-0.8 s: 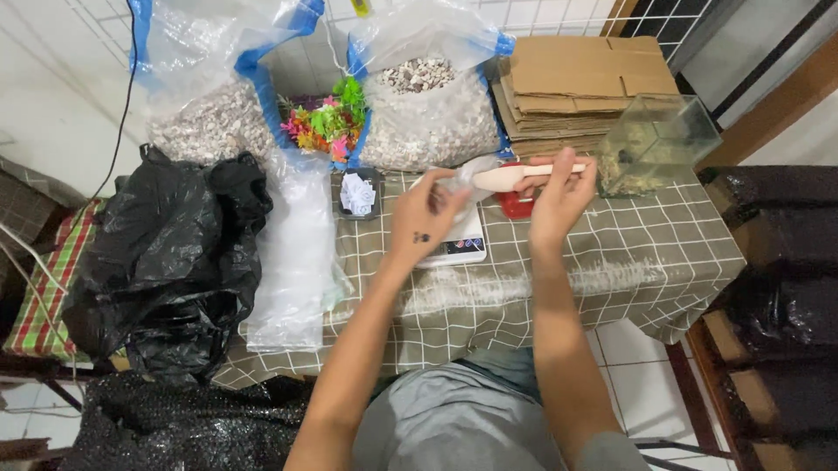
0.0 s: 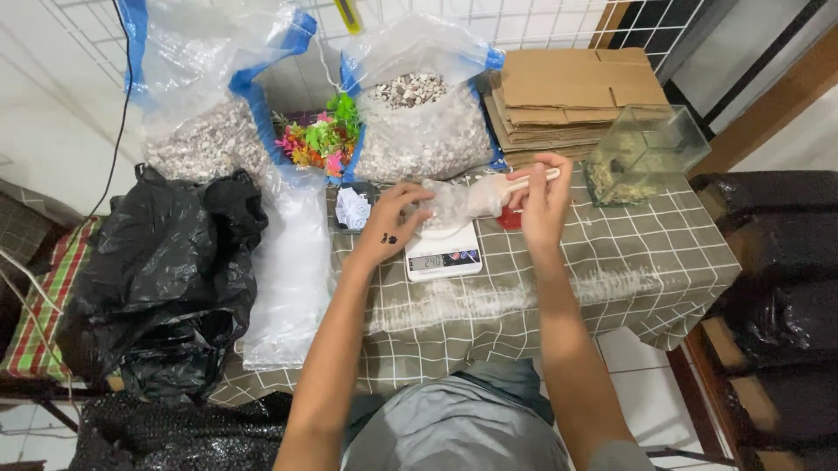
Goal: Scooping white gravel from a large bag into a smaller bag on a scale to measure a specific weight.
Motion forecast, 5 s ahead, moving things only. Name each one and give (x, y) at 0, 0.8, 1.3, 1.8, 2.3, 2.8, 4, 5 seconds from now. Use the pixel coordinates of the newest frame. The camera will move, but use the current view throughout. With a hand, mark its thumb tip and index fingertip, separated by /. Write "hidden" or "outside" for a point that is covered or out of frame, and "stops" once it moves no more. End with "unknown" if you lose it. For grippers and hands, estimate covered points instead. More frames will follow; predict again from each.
cream plastic scoop: (501, 191) (471, 186) (513, 178) (539, 176) (449, 74) (526, 159) (508, 175) (472, 183)
left hand: (427, 205)/(436, 193) (432, 215)/(423, 189) (416, 208)/(427, 192) (414, 197)/(428, 170) (376, 169)/(383, 148) (402, 178)/(412, 160) (418, 195)/(421, 181) (425, 220)/(422, 200)
right hand: (543, 166)/(542, 158) (506, 167)/(507, 165) (561, 168)/(559, 167) (597, 167)/(592, 167) (453, 72)/(445, 70) (577, 163)/(575, 154) (547, 150)/(545, 145) (510, 161)/(506, 160)

